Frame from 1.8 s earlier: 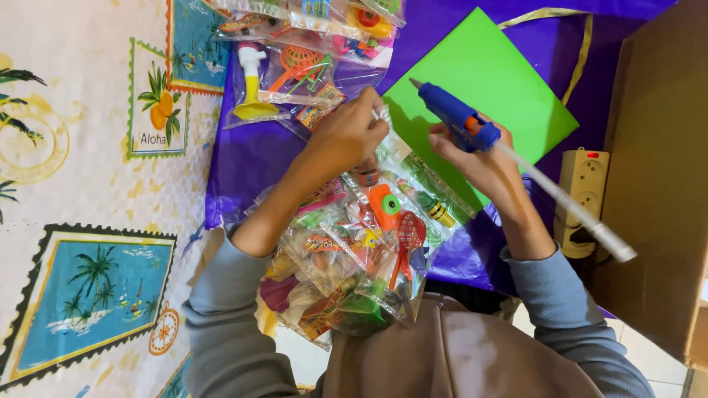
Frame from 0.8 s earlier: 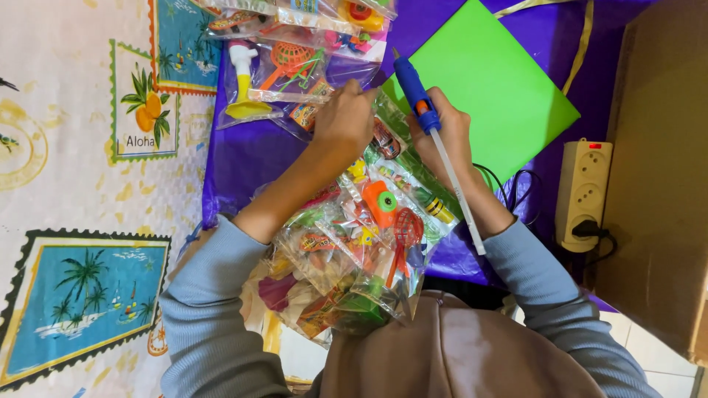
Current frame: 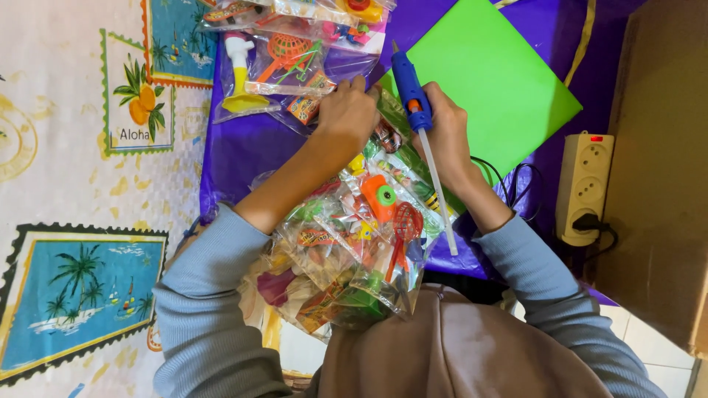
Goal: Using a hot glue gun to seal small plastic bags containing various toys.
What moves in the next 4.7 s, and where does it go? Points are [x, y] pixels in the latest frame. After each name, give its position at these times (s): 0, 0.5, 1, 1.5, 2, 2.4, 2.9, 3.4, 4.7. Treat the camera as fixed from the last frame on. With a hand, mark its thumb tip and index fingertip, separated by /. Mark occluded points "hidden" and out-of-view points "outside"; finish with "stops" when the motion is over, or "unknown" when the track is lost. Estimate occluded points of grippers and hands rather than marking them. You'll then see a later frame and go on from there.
blue hot glue gun: [410, 91] [409, 93] [467, 106] [487, 133] [474, 132] [434, 125] [423, 120] [423, 120] [443, 121]
clear toy bag with green header: [376, 137] [378, 138] [384, 143] [349, 148] [350, 156] [338, 153] [334, 150] [334, 150] [338, 157]
left hand: [371, 110]/[375, 90] [373, 114]/[375, 93] [390, 123]/[383, 105] [413, 145]/[390, 117] [400, 110]/[370, 116] [386, 94]/[361, 104] [383, 93]/[358, 96] [383, 92]/[358, 96] [388, 103]/[364, 109]
right hand: [418, 108]/[419, 107] [413, 108]/[417, 110] [443, 128]/[448, 129] [469, 152]/[459, 148] [459, 144]/[460, 163] [425, 135]/[436, 141] [416, 133]/[428, 140] [417, 131]/[429, 138] [439, 142]/[438, 127]

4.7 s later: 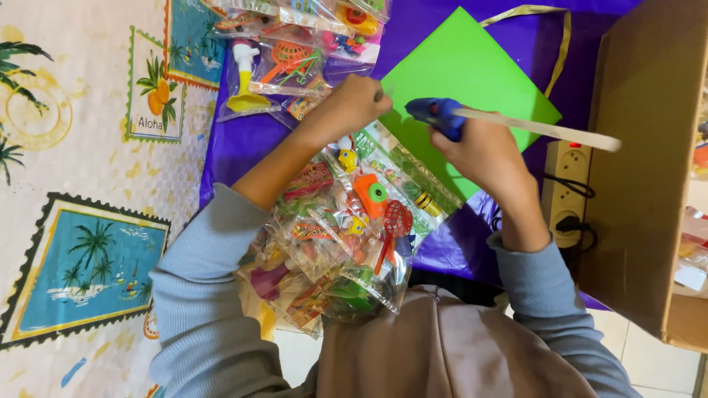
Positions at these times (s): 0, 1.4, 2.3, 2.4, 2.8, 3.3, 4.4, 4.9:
blue hot glue gun: [438, 115] [498, 112] [435, 127] [433, 125] stops
left hand: [387, 100]/[367, 104] [393, 131]/[383, 119] [393, 99]/[370, 115] [391, 102]/[371, 119] stops
right hand: [435, 133]/[434, 121] [476, 144]/[468, 126] [425, 139]/[431, 134] [424, 135]/[431, 133] [421, 133]/[430, 133] [419, 134]/[431, 140] [423, 139]/[431, 139] [424, 139]/[437, 138]

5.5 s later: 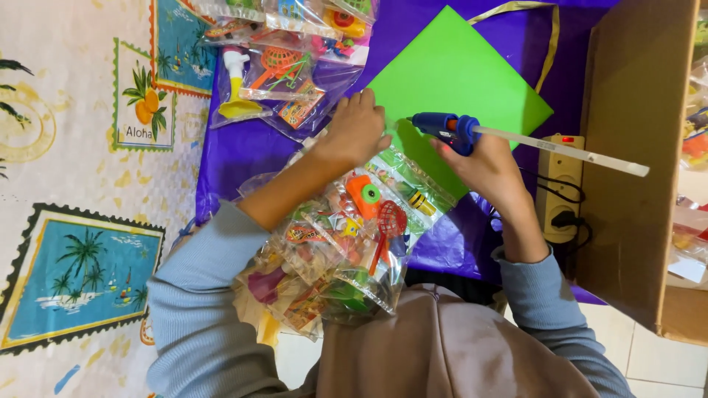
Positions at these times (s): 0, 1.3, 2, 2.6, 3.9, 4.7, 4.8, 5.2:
blue hot glue gun: [447, 128] [457, 135] [426, 131] [426, 129] [423, 136] [459, 135] [464, 136] [465, 138]
clear toy bag with green header: [325, 144] [328, 142] [324, 140] [325, 139] [327, 138] [338, 142] stops
left hand: [387, 138]/[374, 118] [387, 123]/[380, 123] [380, 121]/[376, 120] [379, 122]/[376, 120] [381, 124]/[379, 118] [390, 133]/[387, 135] [388, 131]/[385, 129] [390, 128]/[392, 133]
right hand: [432, 143]/[446, 138] [443, 146]/[462, 156] [412, 142]/[435, 153] [410, 139]/[439, 153] [416, 156]/[436, 157] [447, 144]/[465, 155] [448, 146]/[471, 159] [452, 151]/[472, 162]

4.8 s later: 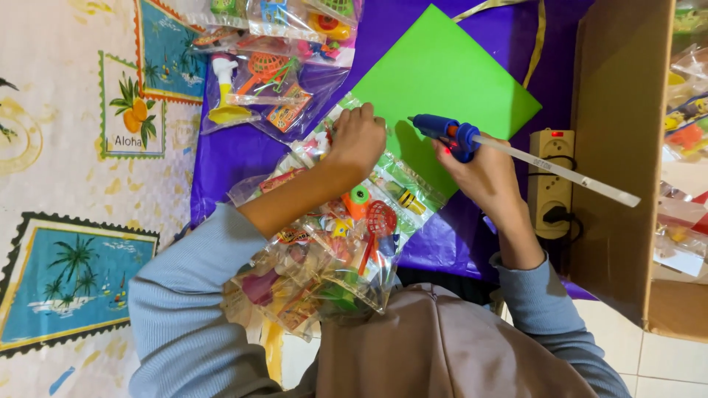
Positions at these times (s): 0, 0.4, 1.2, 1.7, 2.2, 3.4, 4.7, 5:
blue hot glue gun: [448, 133] [450, 135] [420, 134] [419, 136] [420, 136] [414, 137] [440, 133] [445, 136]
right hand: [432, 143]/[456, 156] [437, 148]/[458, 159] [405, 146]/[434, 158] [403, 145]/[432, 159] [405, 148]/[433, 162] [408, 154]/[430, 158] [427, 139]/[449, 153] [442, 157]/[455, 154]

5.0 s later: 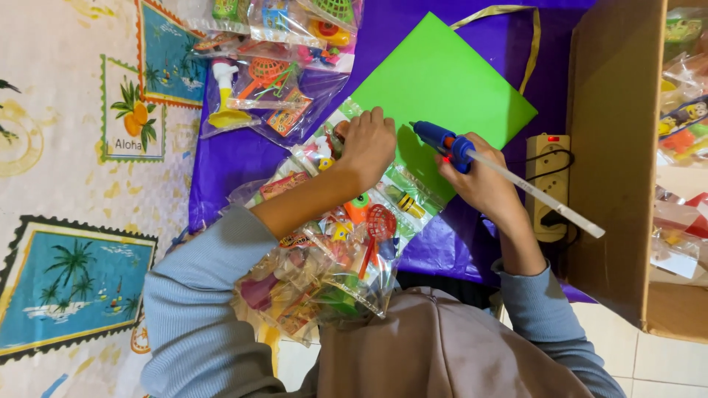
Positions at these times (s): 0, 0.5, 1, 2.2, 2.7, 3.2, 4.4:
blue hot glue gun: [445, 143] [446, 151] [427, 151] [419, 164] [449, 145] [448, 158] [450, 176]
left hand: [383, 134]/[384, 133] [377, 135]/[382, 135] [376, 135]/[381, 135] [374, 142]/[381, 138] [376, 146]/[383, 142] [385, 149]/[389, 141] [375, 151]/[390, 140]
right hand: [442, 163]/[454, 161] [438, 170]/[453, 171] [418, 165]/[438, 167] [425, 191]/[430, 162] [441, 161]/[453, 159] [456, 177]/[465, 158] [474, 207]/[471, 170]

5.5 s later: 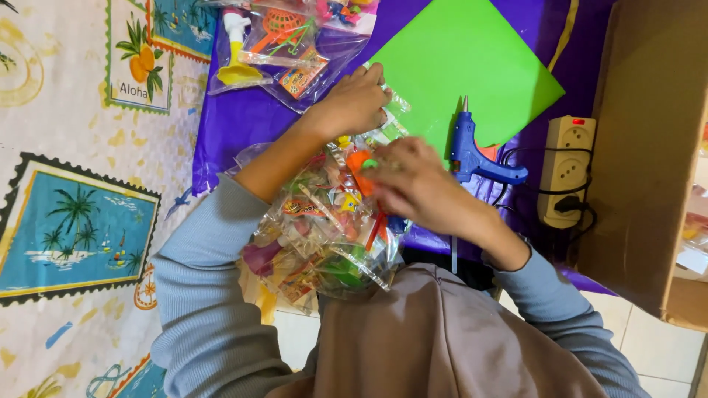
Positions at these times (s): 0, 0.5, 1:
right hand: [374, 196]/[360, 174] [391, 170]/[378, 156] [409, 168]/[395, 148]

